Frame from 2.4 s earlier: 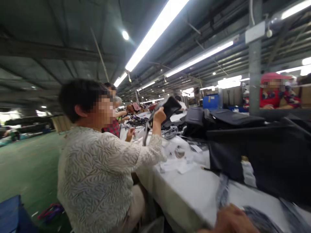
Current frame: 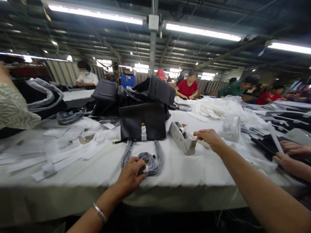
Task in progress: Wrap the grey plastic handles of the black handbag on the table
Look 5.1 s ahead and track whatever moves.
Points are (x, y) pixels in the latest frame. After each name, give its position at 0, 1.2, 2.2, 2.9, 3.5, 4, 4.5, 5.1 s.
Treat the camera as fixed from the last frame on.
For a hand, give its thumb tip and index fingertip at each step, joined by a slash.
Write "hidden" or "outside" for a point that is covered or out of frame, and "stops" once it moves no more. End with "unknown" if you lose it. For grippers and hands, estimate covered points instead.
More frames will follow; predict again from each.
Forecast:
black handbag with wrapped handles: (143, 124) (142, 124) (136, 125) stops
left hand: (143, 174)/(145, 169) (147, 174)/(144, 168) (144, 174)/(146, 174) (142, 172)/(147, 166) (143, 167)/(142, 156) (140, 162)/(140, 156) (140, 162)/(140, 155) (138, 160)/(142, 158)
right hand: (196, 134)/(195, 138) (147, 175)/(146, 179) (149, 178)/(147, 180) (149, 177)/(148, 180) (148, 169)/(147, 169) (150, 167)/(148, 165) (139, 162)/(143, 166) (139, 166)/(142, 165)

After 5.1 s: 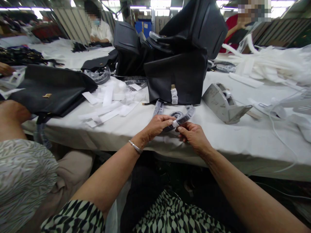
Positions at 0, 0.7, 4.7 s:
black handbag with wrapped handles: (175, 82) (176, 81) (239, 66)
black handbag with wrapped handles: (194, 29) (194, 29) (186, 49)
left hand: (177, 122)/(177, 121) (175, 122)/(174, 121) (157, 65)/(154, 57)
right hand: (176, 128)/(177, 127) (173, 122)/(176, 127) (220, 38)/(222, 37)

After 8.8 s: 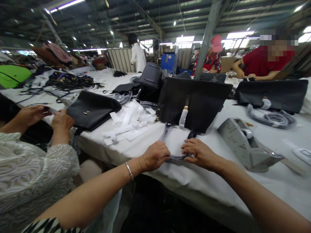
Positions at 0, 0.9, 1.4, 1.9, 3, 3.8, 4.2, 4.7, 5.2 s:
left hand: (168, 156)/(167, 156) (159, 157)/(162, 157) (175, 163)/(176, 158) (175, 170)/(178, 158) (171, 158)/(168, 157) (173, 164)/(169, 161) (174, 167)/(166, 162) (178, 175)/(168, 164) (173, 167)/(171, 157)
right hand: (184, 157)/(182, 156) (177, 162)/(173, 162) (189, 166)/(184, 167) (196, 155)/(188, 155) (206, 137)/(201, 134) (178, 154)/(177, 154) (188, 132)/(188, 135) (194, 147)/(184, 141) (203, 154)/(196, 153)

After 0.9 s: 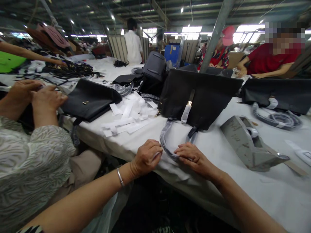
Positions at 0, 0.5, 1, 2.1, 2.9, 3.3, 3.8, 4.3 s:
black handbag with wrapped handles: (198, 100) (197, 99) (196, 100) (195, 96) (193, 99) (192, 99) (192, 100) (195, 100)
left hand: (160, 152)/(163, 152) (176, 158)/(177, 154) (176, 165)/(179, 154) (172, 153)/(169, 152) (173, 159)/(170, 156) (174, 162)/(167, 157) (179, 171)/(169, 159) (174, 162)/(172, 153)
right hand: (178, 158)/(174, 158) (191, 162)/(185, 163) (198, 152)/(190, 151) (209, 134)/(204, 130) (180, 150)/(178, 150) (190, 128)/(190, 131) (197, 143)/(186, 137) (206, 151)/(199, 149)

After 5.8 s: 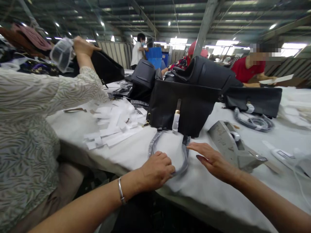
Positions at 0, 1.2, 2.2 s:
left hand: (173, 177)/(172, 172) (159, 133)/(160, 135) (173, 170)/(173, 167)
right hand: (198, 155)/(187, 148) (158, 143)/(162, 147) (201, 175)/(199, 177)

